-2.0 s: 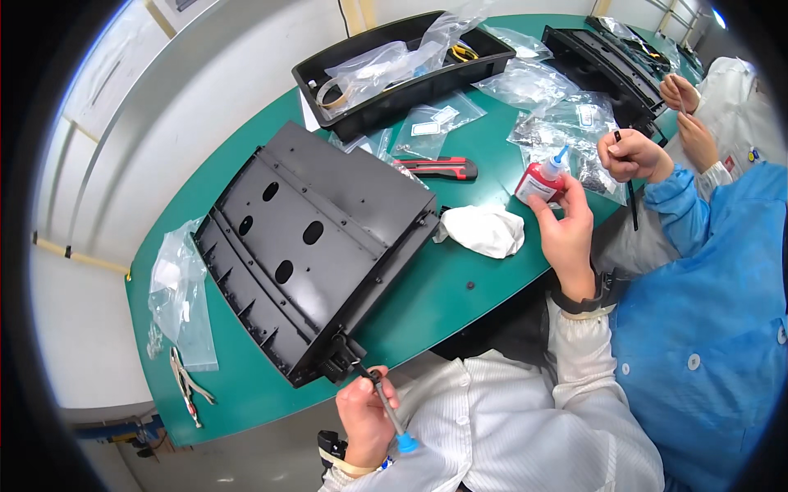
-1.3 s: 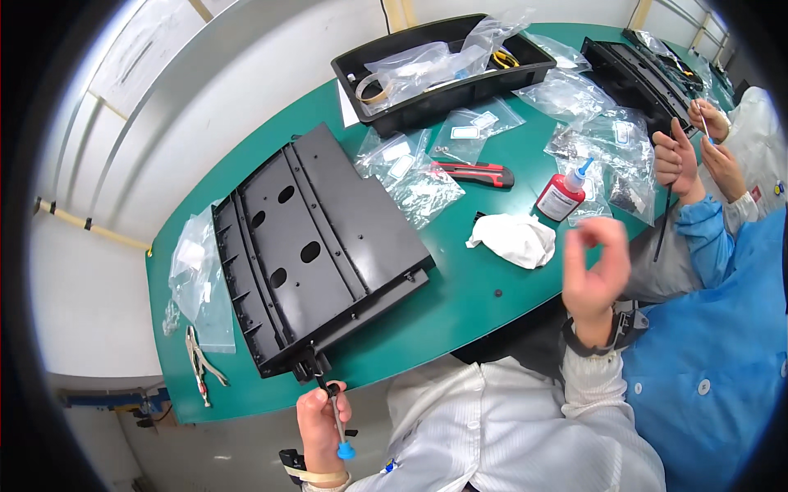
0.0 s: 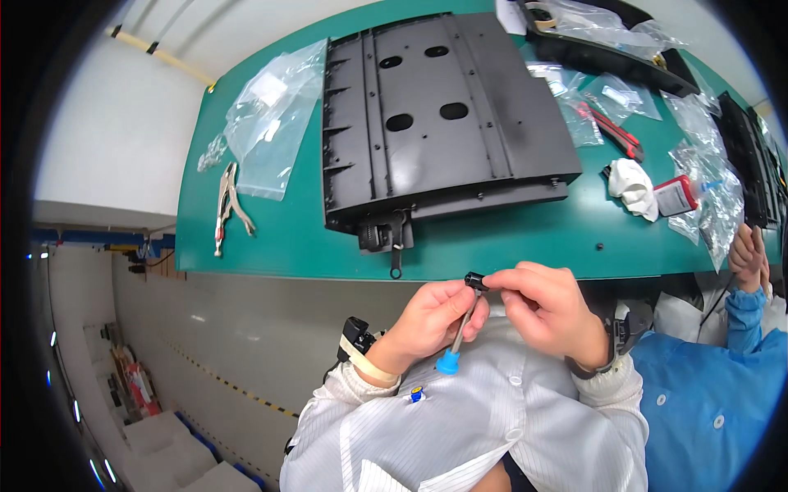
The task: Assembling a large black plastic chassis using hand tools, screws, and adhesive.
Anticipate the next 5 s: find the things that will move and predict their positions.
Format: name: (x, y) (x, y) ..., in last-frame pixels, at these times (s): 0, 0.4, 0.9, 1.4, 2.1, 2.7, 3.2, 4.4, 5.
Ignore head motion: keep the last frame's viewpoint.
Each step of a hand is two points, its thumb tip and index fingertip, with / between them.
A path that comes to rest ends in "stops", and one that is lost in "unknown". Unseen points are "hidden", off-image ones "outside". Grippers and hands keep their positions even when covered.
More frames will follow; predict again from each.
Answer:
metal rod with black fitting and blue cap: (463, 325) (479, 311) (509, 290) (516, 299) (520, 306) (510, 305) (505, 304) (515, 307) (524, 307)
large clear plastic bag with white label: (585, 22) (585, 22) (585, 22) (574, 7) outside (622, 11) stops
left hand: (466, 290)/(487, 305) (487, 279)/(512, 272) (501, 300)/(520, 273) (506, 311)/(527, 276) (507, 322)/(530, 284) (499, 322)/(521, 286) (493, 322)/(515, 286) (506, 323)/(530, 284) (508, 320)/(532, 286)
right hand: (512, 293)/(497, 281) (563, 261)/(550, 247) (650, 9)/(646, 9) (569, 45)/(582, 35) outside (555, 66)/(557, 61) (554, 40)/(556, 37) (639, 31)/(638, 28) (608, 58)/(612, 56)

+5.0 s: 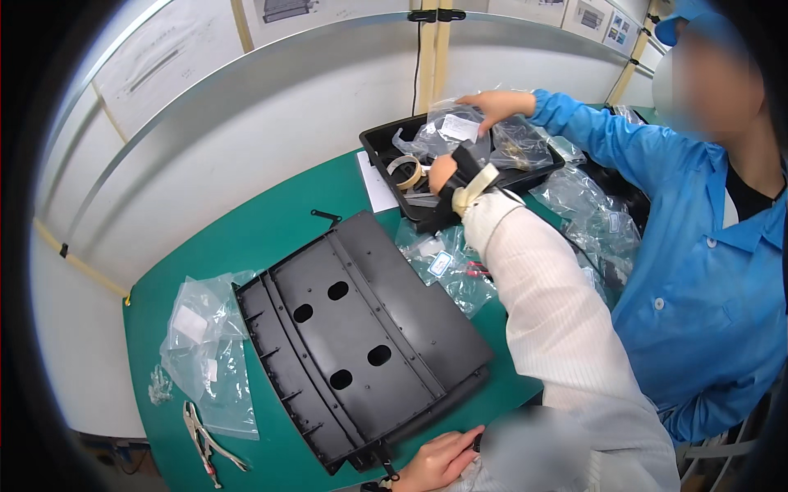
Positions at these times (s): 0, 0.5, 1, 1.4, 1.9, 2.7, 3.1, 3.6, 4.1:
metal rod with black fitting and blue cap: (478, 443) (456, 441) (453, 445) (451, 447) (444, 443) (452, 439) (457, 439) stops
left hand: (473, 456)/(474, 429) (456, 452)/(458, 429) (446, 451)/(444, 440) (448, 448)/(446, 430) (449, 443)/(440, 428) (457, 446)/(447, 428) (464, 448)/(452, 426) stops
right hand: (440, 183)/(442, 178) (356, 250)/(359, 239) (439, 469)/(438, 446) (477, 436)/(478, 427) (484, 414)/(486, 408) (490, 412)/(490, 407) stops

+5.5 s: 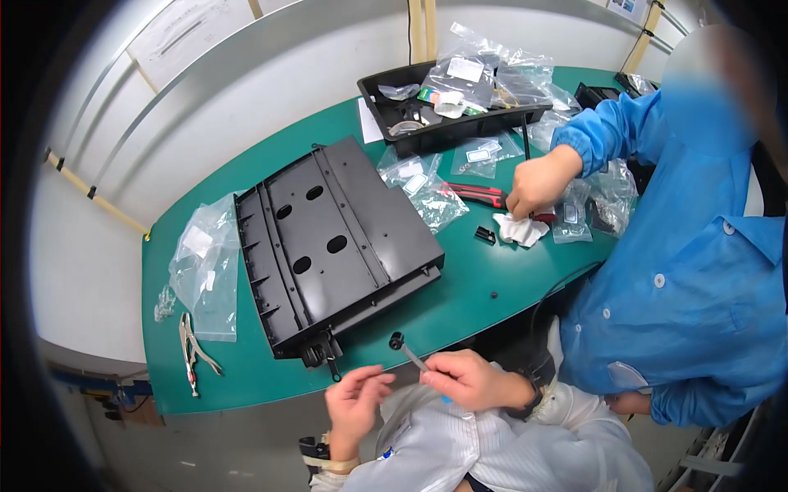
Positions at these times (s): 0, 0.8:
left hand: (372, 376)/(377, 368) (326, 368)/(335, 361)

